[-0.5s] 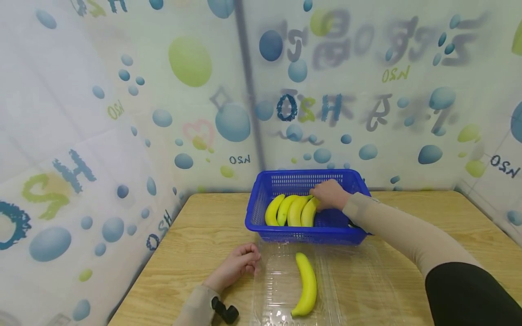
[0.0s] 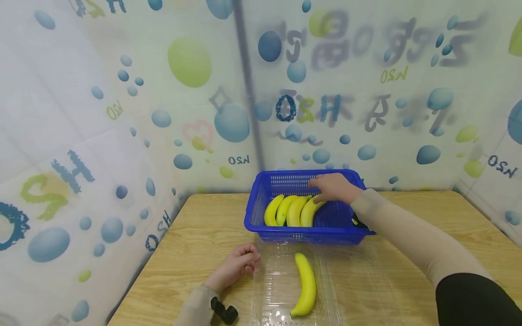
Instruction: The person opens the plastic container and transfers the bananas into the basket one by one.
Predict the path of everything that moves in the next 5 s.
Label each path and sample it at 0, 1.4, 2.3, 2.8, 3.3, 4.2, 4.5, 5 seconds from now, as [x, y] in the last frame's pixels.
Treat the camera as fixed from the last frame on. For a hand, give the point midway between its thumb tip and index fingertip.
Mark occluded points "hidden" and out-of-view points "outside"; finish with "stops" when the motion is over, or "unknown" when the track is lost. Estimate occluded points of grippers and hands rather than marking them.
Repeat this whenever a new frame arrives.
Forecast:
yellow banana: [308, 286] [308, 286] [307, 287] [307, 287] [305, 285] [298, 282] [295, 274] [296, 269]
right hand: [307, 196] [300, 284] [301, 298] [301, 297] [301, 299] [292, 296] [289, 287] [289, 282]

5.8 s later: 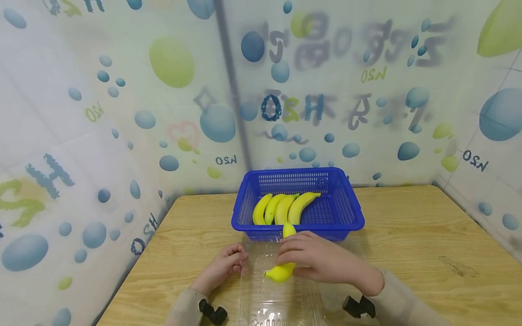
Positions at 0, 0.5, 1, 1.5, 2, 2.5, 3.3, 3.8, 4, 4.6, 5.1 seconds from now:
yellow banana: [289, 255] [293, 246] [297, 240] [300, 234] [304, 228] [310, 220] [316, 210] [318, 205] [319, 205] [321, 207] [321, 211]
right hand: [280, 269] [284, 260] [287, 253] [291, 247] [295, 240] [301, 232] [306, 220] [308, 212] [308, 211] [310, 213] [311, 218]

